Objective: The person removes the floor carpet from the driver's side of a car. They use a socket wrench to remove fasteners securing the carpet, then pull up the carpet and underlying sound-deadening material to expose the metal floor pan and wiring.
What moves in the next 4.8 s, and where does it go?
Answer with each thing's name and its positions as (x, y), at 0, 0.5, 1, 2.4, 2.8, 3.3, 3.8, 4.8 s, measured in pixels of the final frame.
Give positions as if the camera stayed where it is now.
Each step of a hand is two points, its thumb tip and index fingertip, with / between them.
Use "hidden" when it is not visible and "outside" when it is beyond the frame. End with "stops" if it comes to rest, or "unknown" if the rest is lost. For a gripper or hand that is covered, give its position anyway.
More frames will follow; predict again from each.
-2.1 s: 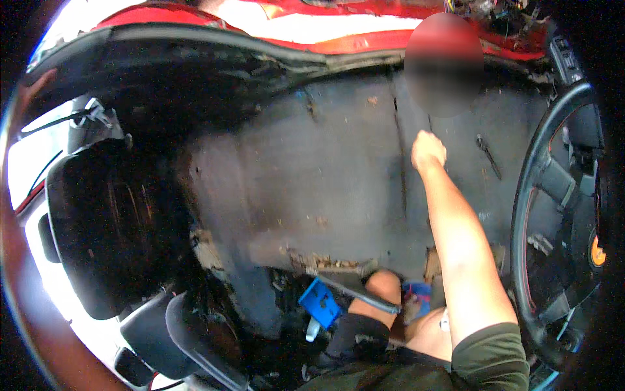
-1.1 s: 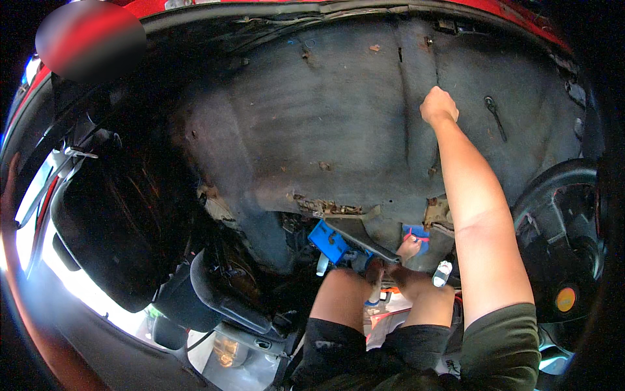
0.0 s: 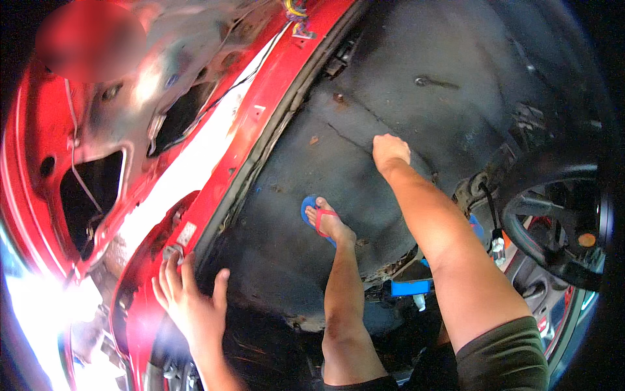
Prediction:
silver socket extension bar: hidden hidden hidden (435, 128) (422, 31) outside outside outside
left hand: (224, 274)/(186, 258) (224, 211)/(216, 199) (223, 207)/(218, 199) (307, 100)/(286, 70) (309, 104)/(290, 72) (309, 108)/(290, 73) (307, 113)/(289, 79) (307, 112)/(285, 80)
right hand: (383, 145)/(381, 147) (380, 147)/(379, 150) (385, 149)/(384, 150) (437, 136)/(439, 133) (422, 40)/(417, 46) outside outside outside

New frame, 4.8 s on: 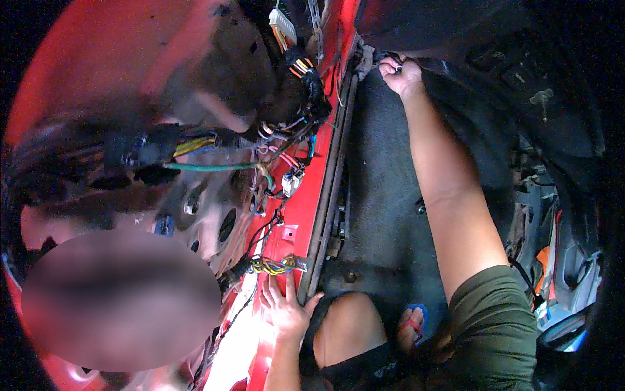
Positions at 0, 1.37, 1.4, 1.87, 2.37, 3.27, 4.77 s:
left hand: (321, 295)/(286, 271) (318, 300)/(283, 279) (319, 300)/(283, 279) (445, 258)/(438, 240) (425, 258)/(409, 258) (304, 214)/(303, 232) (313, 231)/(302, 243)
right hand: (395, 57)/(395, 57) (393, 58)/(394, 62) (392, 59)/(394, 65) (401, 55)/(399, 60) (406, 60)/(402, 65) (398, 65)/(404, 66) (398, 75)/(402, 71)

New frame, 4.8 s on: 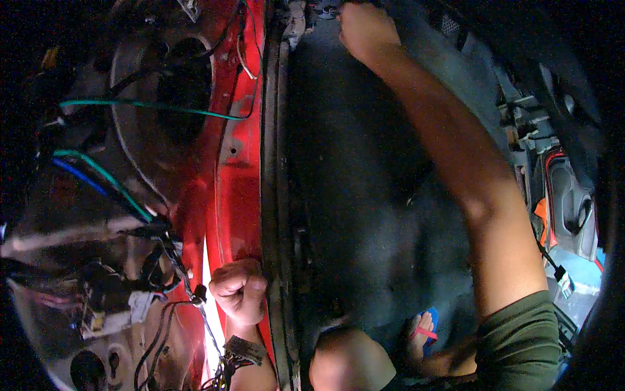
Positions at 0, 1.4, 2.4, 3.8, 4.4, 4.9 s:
left hand: (261, 275)/(253, 291) (282, 275)/(268, 290) (279, 271)/(262, 290) (279, 268)/(266, 288) stops

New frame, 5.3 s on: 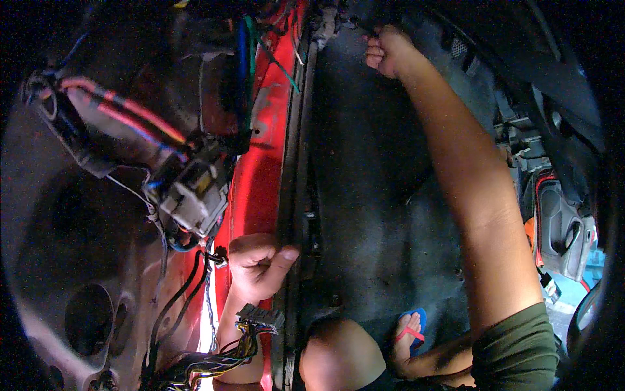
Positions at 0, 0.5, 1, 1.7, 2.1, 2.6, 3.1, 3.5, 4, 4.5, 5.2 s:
silver socket extension bar: (366, 28) (370, 48) hidden hidden hidden hidden (332, 104) (382, 230) (394, 249) stops
black plastic footrest: hidden hidden (370, 27) (356, 10) (386, 26) (411, 115) (405, 117) (405, 117) (404, 117) (480, 204) (485, 306)
left hand: (292, 246)/(273, 266) (293, 245)/(273, 267) (291, 253)/(272, 268) (292, 255)/(270, 273) (291, 256)/(270, 273) (284, 245)/(266, 267) (275, 228)/(265, 256) (274, 215)/(262, 241) (297, 273)/(241, 262) (281, 266)/(230, 255) (270, 245)/(216, 228)
right hand: (371, 32)/(367, 38) (364, 58)/(375, 56) (355, 33)/(363, 31) (348, 25)/(363, 14) (374, 47)/(389, 38) (421, 149)/(429, 124) (326, 138)/(330, 118) (408, 258)/(404, 243) (403, 145)/(424, 120) (428, 244)/(433, 205) (471, 317)/(487, 292)

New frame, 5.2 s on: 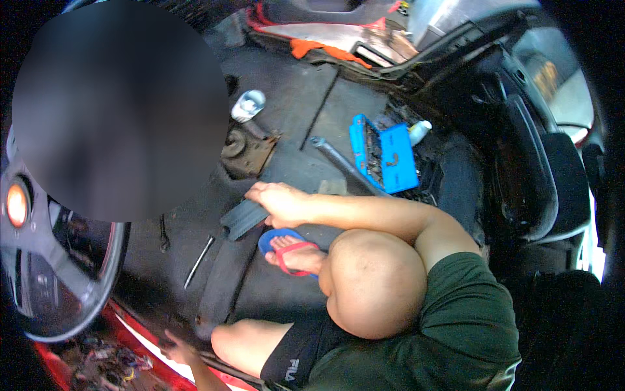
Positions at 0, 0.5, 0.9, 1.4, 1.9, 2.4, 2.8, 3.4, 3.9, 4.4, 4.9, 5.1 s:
black ratchet wrench: (163, 233) (163, 233) (163, 233) (163, 233) (163, 233) (163, 233) (163, 233) (163, 233) (157, 219) (272, 273) (310, 284) (315, 254)
silver socket extension bar: (198, 262) (198, 262) (198, 262) (198, 262) (198, 262) (198, 262) (198, 262) (200, 247) (232, 255) (279, 266) (310, 271) (311, 247)
black plastic footrest: (245, 217) (357, 170) (468, 174) (454, 196) stops
left hand: (166, 331)/(159, 345) (171, 326)/(166, 336) (171, 323)/(165, 333) (169, 333)/(166, 343) (165, 326)/(157, 338) (169, 328)/(159, 341) (168, 329)/(157, 340) (196, 266)/(187, 255) (171, 230)/(165, 241) (271, 288)/(269, 281) (307, 281)/(297, 259) (274, 275)/(269, 258)
right hand: (269, 222)/(250, 197) (364, 197)/(359, 149) (452, 187)/(465, 186) (433, 210)/(439, 214) (442, 123)/(444, 119) (298, 151)/(316, 153) (302, 152)/(307, 151) (301, 156)/(306, 153) (298, 156)/(303, 152) (299, 271)/(280, 245) (322, 279)/(306, 261) (329, 253)/(327, 242)

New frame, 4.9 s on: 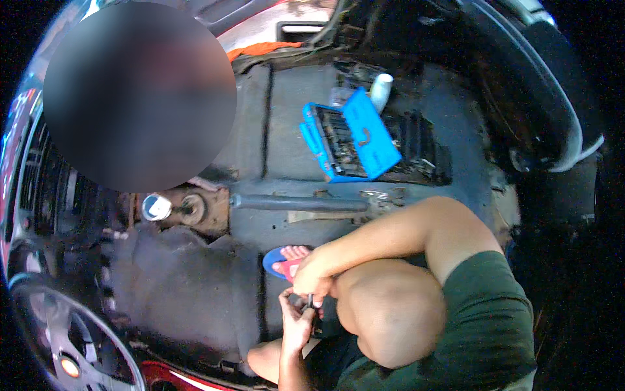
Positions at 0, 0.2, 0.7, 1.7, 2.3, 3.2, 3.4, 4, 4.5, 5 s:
black ratchet wrench: (314, 313) (284, 306) (285, 137) (261, 184) (252, 194) (258, 184) (261, 179) (257, 183) (256, 183) (254, 191)
silver socket extension bar: (310, 301) (278, 301) (280, 134) (253, 201) (249, 208) (254, 203) (258, 201) (255, 203) (257, 205) (252, 208)
dark grey floor carpet: (195, 293) (195, 293) (195, 293) (195, 293) (195, 293) (200, 309) (204, 313) (204, 312) (197, 307) (182, 330)
left hand: (312, 309)/(297, 291) (267, 328)/(263, 310) (252, 385)/outside (242, 376)/(229, 381) (201, 360)/(203, 360) (200, 356)/(208, 360) (196, 344)/(204, 343) (188, 340)/(189, 353) (209, 320)/(212, 329) (212, 364)/(213, 366)
right hand: (327, 300)/(308, 286) (303, 295)/(304, 279) (287, 135)/(290, 147) (246, 193)/(263, 192) (238, 204)/(261, 200) (242, 195)/(263, 192) (242, 192)/(263, 190) (242, 194)/(262, 193) (241, 195)/(262, 193) (239, 202)/(260, 197)

